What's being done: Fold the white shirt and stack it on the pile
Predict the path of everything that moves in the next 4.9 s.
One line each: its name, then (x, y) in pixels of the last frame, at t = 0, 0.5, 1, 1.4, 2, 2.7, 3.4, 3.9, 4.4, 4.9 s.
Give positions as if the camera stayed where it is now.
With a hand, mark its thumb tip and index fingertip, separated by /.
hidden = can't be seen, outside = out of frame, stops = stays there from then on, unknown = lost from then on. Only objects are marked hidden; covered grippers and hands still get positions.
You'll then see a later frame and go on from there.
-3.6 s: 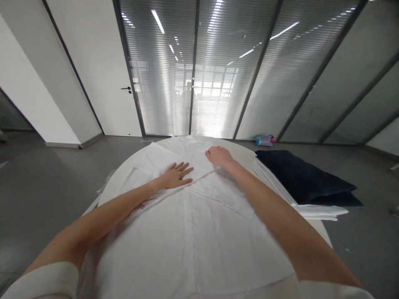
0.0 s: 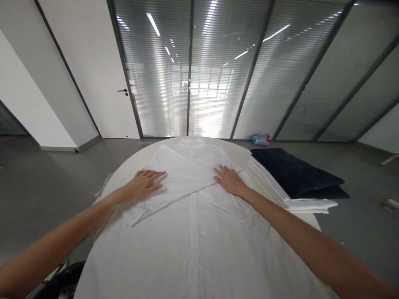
left hand: (162, 183)/(166, 172) (181, 135)/(180, 138) (185, 141)/(181, 137) (183, 145)/(183, 145) (180, 143)/(181, 145) (188, 154)/(190, 149) (189, 154)/(184, 147) (188, 154)/(189, 148) stops
right hand: (214, 177)/(214, 169) (214, 177)/(214, 169) (214, 177)/(214, 169) (214, 175)/(214, 169) (196, 156)/(199, 152) (188, 152)/(194, 149) (189, 152)/(196, 148) (188, 153)/(192, 148) (189, 152)/(194, 148) (191, 150)/(197, 146)

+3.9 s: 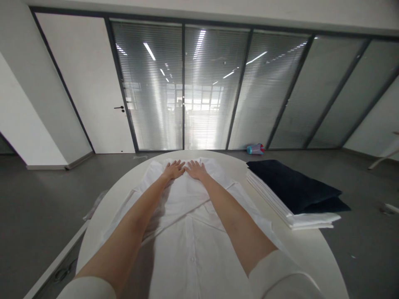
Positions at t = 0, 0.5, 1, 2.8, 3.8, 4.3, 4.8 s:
white shirt: (189, 223) (189, 223) (189, 224) (192, 207) (195, 217) (194, 215) (184, 220)
left hand: (185, 169)/(185, 163) (184, 170)/(184, 162) (185, 169)/(184, 162) outside/(252, 280) (270, 270)/(279, 271) (289, 266)/(282, 267) (210, 269)/(203, 271)
right hand: (184, 167)/(188, 162) (185, 166)/(190, 162) (187, 164)/(193, 160) (211, 202)/(210, 187) (222, 174)/(227, 170) (228, 172)/(230, 172) unknown

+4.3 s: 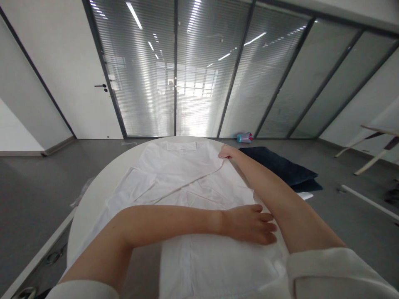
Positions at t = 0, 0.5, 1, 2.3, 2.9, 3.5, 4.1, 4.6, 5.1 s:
white shirt: (187, 198) (179, 202) (173, 209) (180, 209) (176, 212) (171, 210) (173, 217) (175, 210) (176, 202)
left hand: (269, 235)/(263, 236) (204, 242)/(197, 244) (195, 257)/(199, 251) (205, 268)/(204, 267) outside/(194, 298) (212, 290)/(230, 259) (162, 171)/(164, 162) (159, 169)/(159, 162) (134, 159)/(136, 160)

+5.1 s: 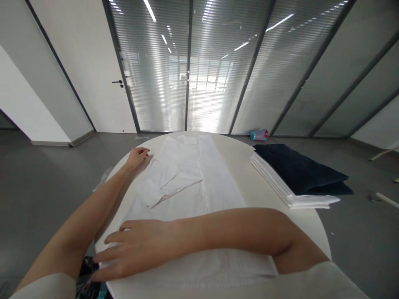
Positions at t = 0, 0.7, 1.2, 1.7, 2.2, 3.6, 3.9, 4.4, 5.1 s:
white shirt: (187, 195) (190, 193) (204, 203) (209, 202) (208, 203) (211, 205) (216, 207) (209, 199) (211, 198)
left hand: (148, 151)/(150, 153) (159, 147)/(157, 150) unknown
right hand: (116, 264)/(97, 279) (132, 239)/(148, 246) (224, 252)/(220, 256) (239, 259)/(232, 265) (234, 263)/(230, 268) outside outside (222, 267)/(215, 269) outside/(137, 261)

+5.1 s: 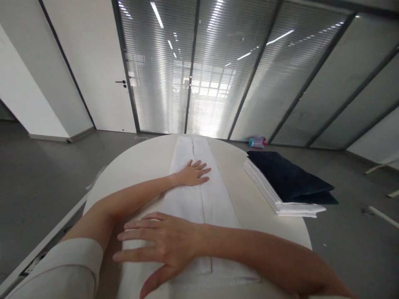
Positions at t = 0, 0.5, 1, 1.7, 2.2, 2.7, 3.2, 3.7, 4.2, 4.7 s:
white shirt: (199, 199) (198, 203) (199, 202) (198, 201) (199, 202) (198, 201) (198, 199) (195, 204) (195, 205) (195, 183)
right hand: (138, 297)/(120, 257) outside outside/(110, 289) (233, 238)/(219, 207) (247, 240)/(232, 234) (259, 259)/(240, 250) (251, 273)/(236, 236) (242, 248)/(228, 235) (237, 228)/(224, 220) (228, 201)/(224, 208)

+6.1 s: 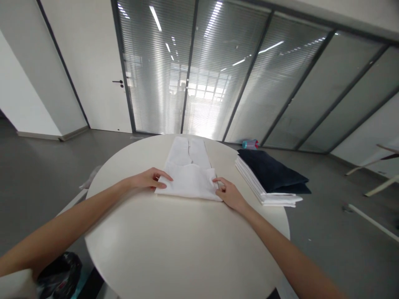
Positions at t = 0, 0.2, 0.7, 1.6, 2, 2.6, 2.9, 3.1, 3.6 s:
white shirt: (189, 171) (188, 171) (189, 171) (188, 170) (188, 181) (189, 203) stops
left hand: (167, 187)/(171, 182) (166, 188)/(171, 182) (168, 175)/(168, 173) (190, 182)/(192, 170) (190, 198)/(192, 181) (188, 156)/(187, 152) (187, 158)/(187, 155) (182, 146)/(180, 145) (179, 139)/(178, 140)
right hand: (218, 192)/(212, 184) (219, 192)/(212, 184) (215, 185)/(212, 180) (192, 179)/(191, 169) (190, 196)/(190, 181) (202, 160)/(203, 153) (198, 159)/(201, 153) unknown

